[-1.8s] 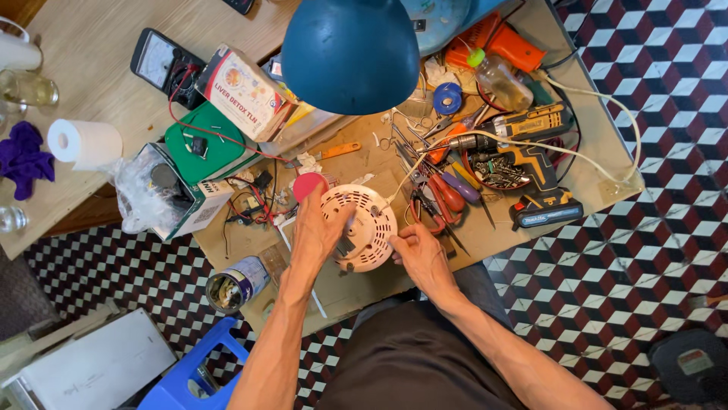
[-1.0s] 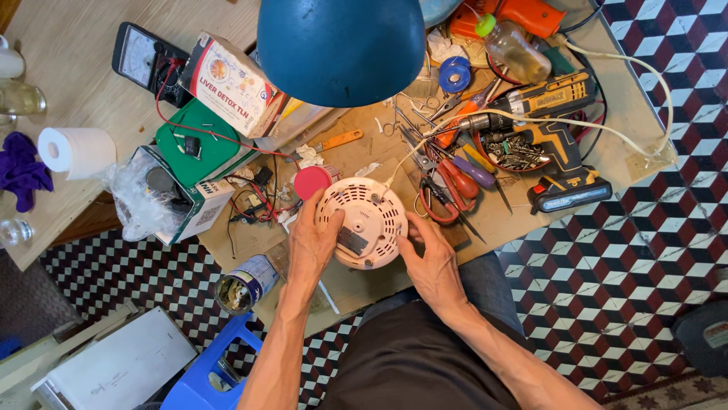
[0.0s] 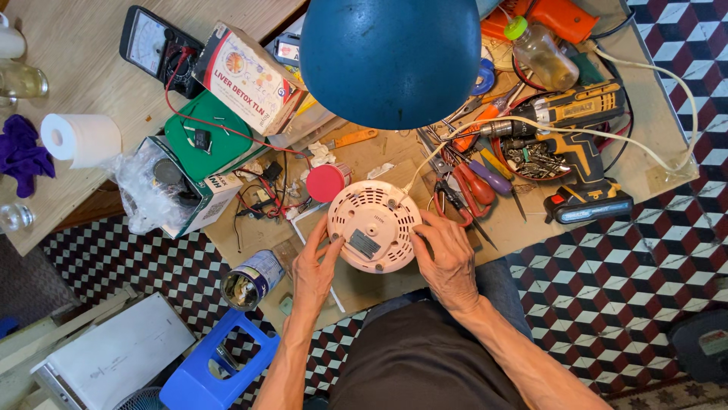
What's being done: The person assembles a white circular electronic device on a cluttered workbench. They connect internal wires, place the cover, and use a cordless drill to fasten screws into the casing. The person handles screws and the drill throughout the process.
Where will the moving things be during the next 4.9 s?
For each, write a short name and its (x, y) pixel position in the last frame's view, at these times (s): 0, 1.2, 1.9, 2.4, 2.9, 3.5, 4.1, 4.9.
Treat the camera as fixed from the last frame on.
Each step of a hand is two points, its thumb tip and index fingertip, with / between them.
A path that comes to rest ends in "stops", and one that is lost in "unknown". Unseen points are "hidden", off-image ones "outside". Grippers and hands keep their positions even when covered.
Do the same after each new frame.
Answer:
white round vented device: (374, 225) (371, 227) (373, 227) (373, 228) (373, 226) (361, 231) (358, 236) (345, 272)
left hand: (341, 243)/(326, 215) (334, 238)/(327, 228) (335, 235)/(329, 225) (336, 236)/(330, 228) (338, 234)/(332, 226) (351, 241)/(347, 228) (351, 244)/(350, 233) (293, 212)/(288, 205)
right hand: (415, 238)/(419, 226) (411, 245)/(416, 235) (412, 251)/(417, 239) (411, 247)/(415, 236) (412, 243)/(415, 232) (378, 231)/(390, 215) (385, 230)/(395, 213) (388, 250)/(397, 218)

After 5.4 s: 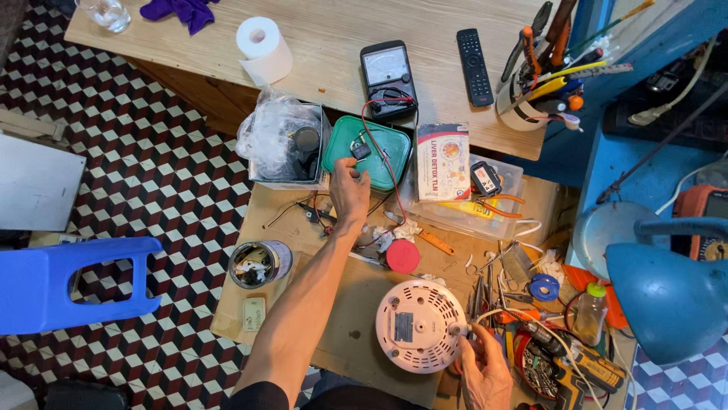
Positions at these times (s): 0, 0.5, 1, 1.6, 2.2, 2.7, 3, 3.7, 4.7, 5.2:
white round vented device: (421, 326) (425, 329) (444, 320) (444, 320) (432, 324) (436, 319) (440, 310) (443, 303) stops
small silver screw: hidden hidden (381, 184) (444, 346) (437, 305) (441, 299) hidden hidden hidden hidden
left hand: (368, 172)/(355, 160) (373, 170)/(365, 166) (383, 188)/(380, 184) (440, 331)/(443, 337) (417, 317)/(391, 283) (420, 315)/(410, 297) (419, 306)/(409, 291) (409, 146)/(403, 140) (398, 135)/(396, 136) (388, 131)/(383, 130)
right hand: (462, 343)/(473, 326) (458, 345)/(471, 327) (478, 368)/(488, 352) (452, 356)/(460, 347) (443, 309)/(448, 302) (440, 309)/(447, 301) (465, 330)/(472, 319) (481, 327)/(484, 318) (496, 344)/(500, 335) (495, 352)/(500, 344)

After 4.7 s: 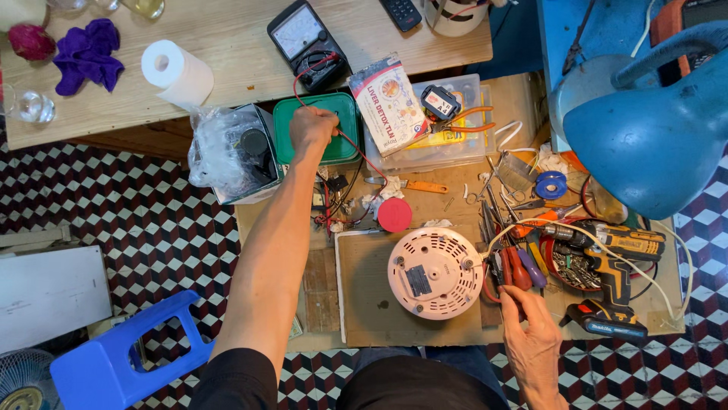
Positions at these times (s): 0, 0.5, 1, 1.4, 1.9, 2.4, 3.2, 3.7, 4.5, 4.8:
small silver screw: hidden hidden hidden (328, 137) (442, 284) (447, 318) (465, 312) (457, 303) hidden hidden
left hand: (334, 119)/(333, 120) (319, 120)/(315, 122) (342, 129)/(328, 131) (335, 133)/(330, 138) (437, 289)/(434, 283) (442, 323)/(438, 314) (440, 283)/(398, 246) (441, 279)/(413, 250) (439, 279)/(412, 253) (439, 283)/(414, 257)
right hand: (503, 299)/(506, 288) (507, 307)/(511, 295) (500, 304)/(502, 294) (499, 307)/(501, 295) (481, 299)/(476, 287) (462, 324)/(457, 313) (464, 315)/(467, 304) (457, 304)/(461, 298) (496, 316)/(495, 305) (644, 335)/(636, 327)

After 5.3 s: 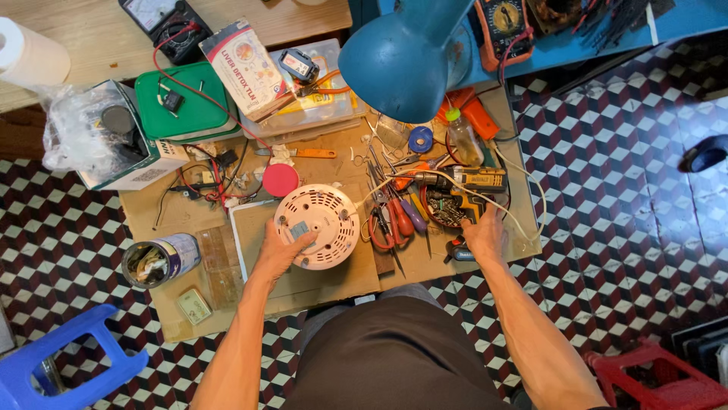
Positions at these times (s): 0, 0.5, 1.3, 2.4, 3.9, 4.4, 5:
yellow and black cordless drill: (473, 189) (462, 234) (470, 229) (360, 199) (332, 196) (322, 190) (321, 192)
right hand: (464, 222)/(489, 203) (480, 250)/(478, 260) (432, 261)/(436, 245) (334, 228)/(345, 216) (328, 211)/(342, 207) (313, 219)/(330, 197) (311, 207)/(323, 188)

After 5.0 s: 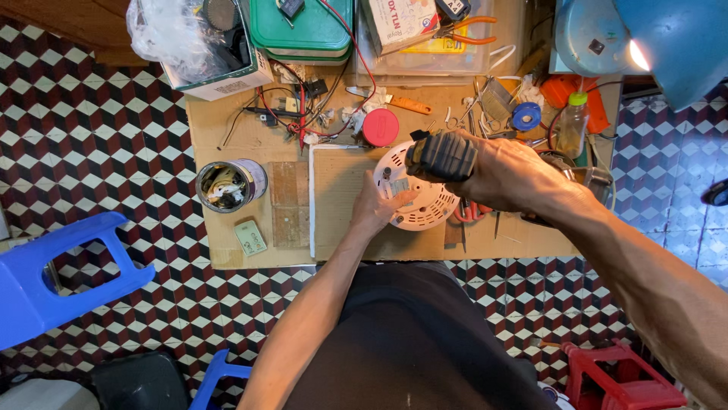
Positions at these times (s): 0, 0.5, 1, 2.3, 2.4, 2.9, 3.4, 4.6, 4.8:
yellow and black cordless drill: (446, 159) (452, 159) (449, 159) (461, 174) (470, 169) (468, 173) (467, 181) (447, 160) (446, 161)
right hand: (447, 176)/(456, 158) (443, 183)/(461, 165) (449, 179)/(457, 151) (456, 194)/(467, 172) (459, 195)/(470, 176) (458, 199)/(468, 179) (456, 196)/(463, 159) (445, 175)/(456, 168) (447, 187)/(473, 181)

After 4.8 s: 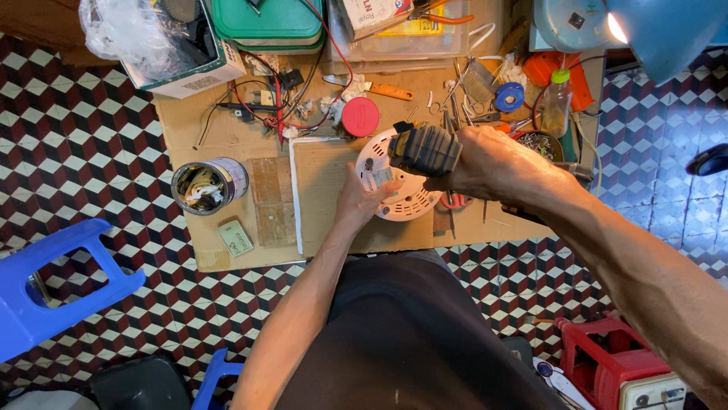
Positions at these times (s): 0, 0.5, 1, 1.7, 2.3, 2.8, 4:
yellow and black cordless drill: (430, 153) (435, 152) (435, 151) (430, 156) (428, 160) (423, 161) (510, 217)
right hand: (433, 179)/(459, 171) (436, 172)/(434, 160) (436, 175)/(442, 164) (429, 170)/(441, 148) (430, 171)/(425, 128) (426, 169)/(418, 132) (480, 245)/(488, 213)

